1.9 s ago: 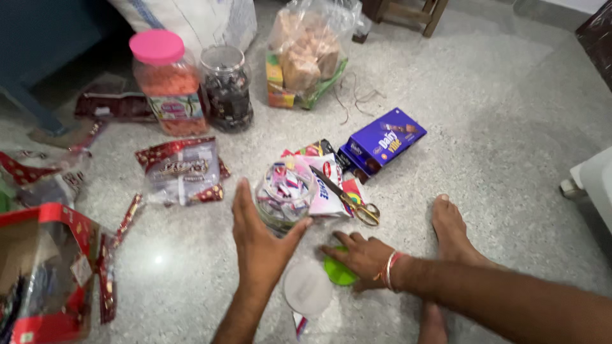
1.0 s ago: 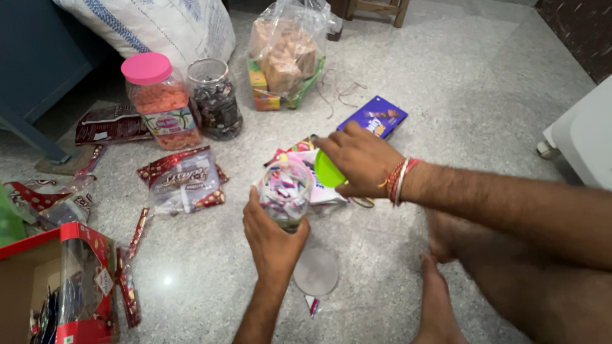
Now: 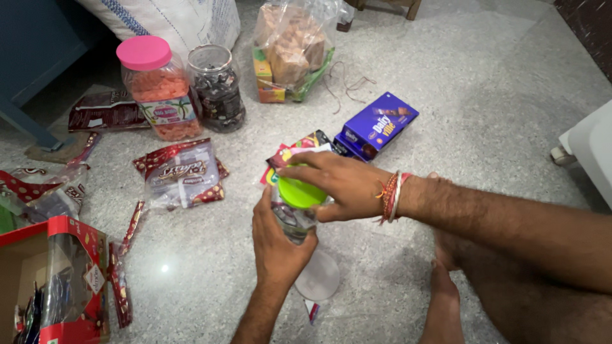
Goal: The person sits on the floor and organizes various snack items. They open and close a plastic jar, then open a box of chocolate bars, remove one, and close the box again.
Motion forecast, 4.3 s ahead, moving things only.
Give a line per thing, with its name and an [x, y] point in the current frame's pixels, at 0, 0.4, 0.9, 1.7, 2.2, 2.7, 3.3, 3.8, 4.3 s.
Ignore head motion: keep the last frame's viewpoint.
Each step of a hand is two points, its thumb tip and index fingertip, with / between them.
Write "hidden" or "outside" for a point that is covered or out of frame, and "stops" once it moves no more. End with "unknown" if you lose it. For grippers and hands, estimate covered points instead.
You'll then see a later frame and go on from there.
green jar lid: [301, 188] [305, 188] [310, 190] [309, 189] [309, 186] [300, 189] [278, 180] [88, 69] [47, 71]
candy jar with green label: [295, 212] [296, 212] [301, 214] [303, 215] [304, 213] [295, 213] [280, 205] [123, 117] [85, 116]
left hand: [312, 227]/[266, 185] [312, 227]/[269, 185] [317, 233]/[276, 187] [320, 232]/[277, 190] [322, 233]/[279, 191] [317, 226]/[271, 190] [310, 217]/[247, 185] [266, 206]/[204, 195] [261, 207]/[214, 191]
right hand: [318, 214]/[281, 170] [309, 212]/[296, 164] [308, 201]/[314, 167] [302, 216]/[303, 170] [299, 205]/[322, 165] [296, 219]/[292, 166] [275, 210]/[275, 154] [104, 102]/[82, 43] [83, 105]/[56, 64]

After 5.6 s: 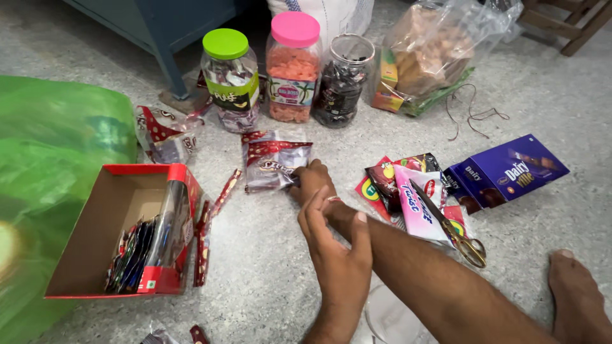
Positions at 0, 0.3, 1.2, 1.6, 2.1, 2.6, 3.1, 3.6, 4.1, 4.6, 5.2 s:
translucent white lid: [392, 317] [392, 317] [392, 317] [392, 317] [392, 317] [392, 317] [392, 317] [388, 281] [383, 239] [359, 227] [342, 226]
empty red and clear eclairs bags: [276, 163] [264, 184] [235, 227] stops
pile of Lychee Twist and other candy bags: [413, 198] [413, 198] [408, 197] [342, 188] [288, 193] stops
gold-handled scissors: [449, 227] [449, 227] [467, 238] [408, 239] [314, 208] [327, 225] stops
small white wrapped candy: hidden hidden hidden [422, 257] [422, 257] [422, 257] [422, 257] [422, 257] [412, 264] [386, 266] outside
purple Dairy Ville chocolate box: [514, 170] [514, 170] [514, 170] [514, 170] [514, 170] [514, 170] [528, 172] [528, 173] [533, 179] stops
left hand: [360, 217]/[326, 191] [361, 217]/[325, 190] [398, 238]/[376, 212] [403, 240]/[382, 213] [393, 230]/[375, 207] [390, 232]/[376, 212] [394, 234]/[381, 217] [405, 326]/[418, 283] [403, 233]/[368, 210] [362, 209]/[342, 196] [323, 198]/[328, 197]
right hand: [294, 190]/[294, 173] [301, 202]/[301, 183] [399, 221]/[418, 190] [336, 226]/[351, 190] [282, 227]/[303, 195] [407, 195]/[421, 168] [455, 189]/[489, 151] [455, 204]/[478, 158] [405, 274]/[403, 251] [380, 268]/[377, 269] outside/[384, 327]

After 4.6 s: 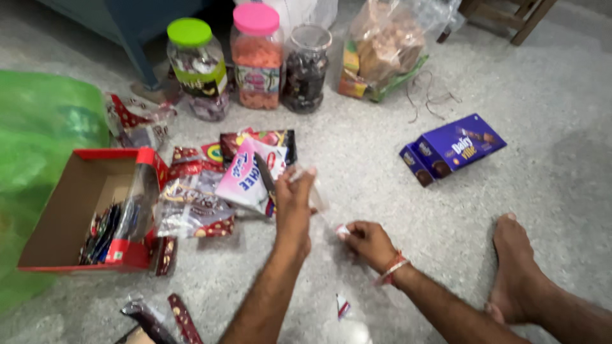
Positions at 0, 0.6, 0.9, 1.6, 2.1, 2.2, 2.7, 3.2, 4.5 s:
translucent white lid: [310, 190] [292, 190] [299, 183] [293, 170] [298, 181] [302, 183] [298, 181] [308, 183] [363, 173]
clear jar of dark candies: [307, 71] [307, 71] [307, 71] [307, 71] [307, 71] [310, 66] [315, 76] [353, 186] [357, 199]
small white wrapped candy: [342, 231] [342, 297] [343, 231] [344, 80] [330, 68] [327, 65] [315, 55] [352, 171] hidden
triangular wrapper scrap: [342, 306] [345, 303] hidden hidden hidden hidden hidden [250, 260] [250, 260]
left hand: [310, 173]/[298, 166] [273, 162]/[283, 165] [293, 164]/[289, 160] [269, 159]/[289, 158] [275, 169]/[298, 170] [277, 169]/[297, 171] [275, 168]/[294, 169] [302, 165]/[299, 152] [376, 216]/[332, 158]
right hand: [340, 235]/[339, 237] [340, 310]/[339, 284] [315, 271]/[311, 257] [352, 98]/[338, 96] [346, 49]/[342, 51] [341, 33]/[340, 31] [335, 66]/[335, 66] [382, 183]/[374, 159] [363, 203]/[348, 147]

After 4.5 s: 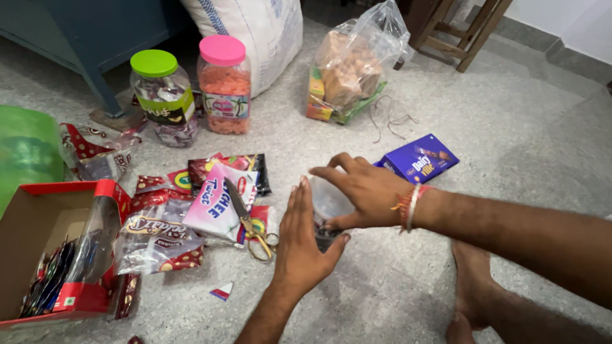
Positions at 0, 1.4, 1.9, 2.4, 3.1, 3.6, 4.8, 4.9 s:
translucent white lid: [330, 198] [435, 249] [416, 206] [374, 184] [345, 143] [281, 86] [266, 84] [266, 84]
clear jar of dark candies: [327, 222] [348, 265] [343, 227] [332, 202] [332, 173] [278, 120] [265, 119] [265, 119]
left hand: [345, 238]/[301, 183] [308, 218]/[357, 230] [274, 215]/[303, 205] [284, 217]/[301, 216] [295, 213]/[311, 208] [292, 214]/[313, 209] [273, 222]/[280, 219] [274, 221]/[279, 218]
right hand: [332, 226]/[316, 172] [409, 307]/[367, 233] [384, 203]/[392, 167] [350, 202]/[359, 150] [346, 143]/[356, 151] [291, 109]/[300, 100] [234, 193]/[244, 180] [251, 200]/[256, 176]

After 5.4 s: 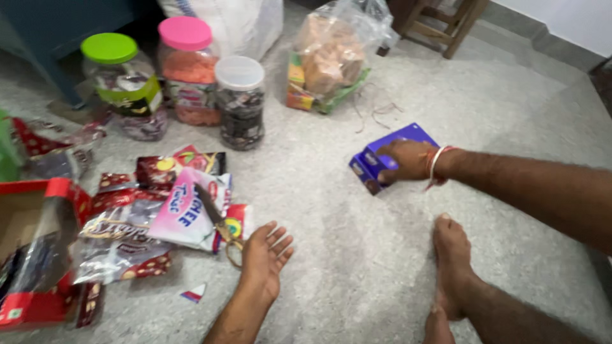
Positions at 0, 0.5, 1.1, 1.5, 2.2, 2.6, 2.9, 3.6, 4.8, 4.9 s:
purple Dairy Ville chocolate box: [402, 149] [403, 153] [379, 159] [321, 201] [312, 219] [314, 221] [309, 224] [312, 229] stops
purple Dairy Ville chocolate box: [366, 173] [369, 171] [357, 179] [316, 223] [310, 245] [325, 197] stops
left hand: [267, 227]/[275, 224] [273, 231]/[282, 230] [274, 230]/[282, 230] [287, 228]/[277, 222] [283, 222]/[264, 213] [282, 225]/[265, 215] [279, 239]/[264, 211] [277, 242]/[269, 208] stops
right hand: [383, 180]/[379, 153] [420, 163]/[440, 155] [392, 150]/[400, 155] [338, 198]/[361, 204] [348, 229]/[359, 198] [346, 244]/[345, 220] [347, 247]/[344, 216] [334, 262]/[329, 205] [331, 252]/[324, 215] [331, 247]/[323, 215]

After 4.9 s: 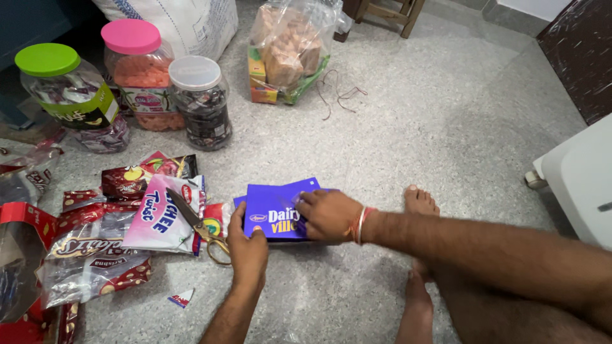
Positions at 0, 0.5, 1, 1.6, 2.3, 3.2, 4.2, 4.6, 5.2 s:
purple Dairy Ville chocolate box: [290, 214] [287, 213] [288, 212] [294, 212] [294, 210] [292, 204] [294, 201] stops
left hand: [257, 230]/[245, 202] [257, 228]/[244, 205] [255, 229]/[242, 210] [255, 233]/[248, 210] [269, 234]/[252, 206] [244, 211]/[243, 204] [240, 209]/[244, 205] stops
right hand: [309, 232]/[298, 202] [313, 241]/[299, 194] [311, 238]/[299, 192] [312, 187]/[306, 182] [318, 172]/[332, 156] [333, 173]/[319, 167] [313, 224]/[314, 208] [327, 201]/[329, 192] [328, 209]/[311, 205]

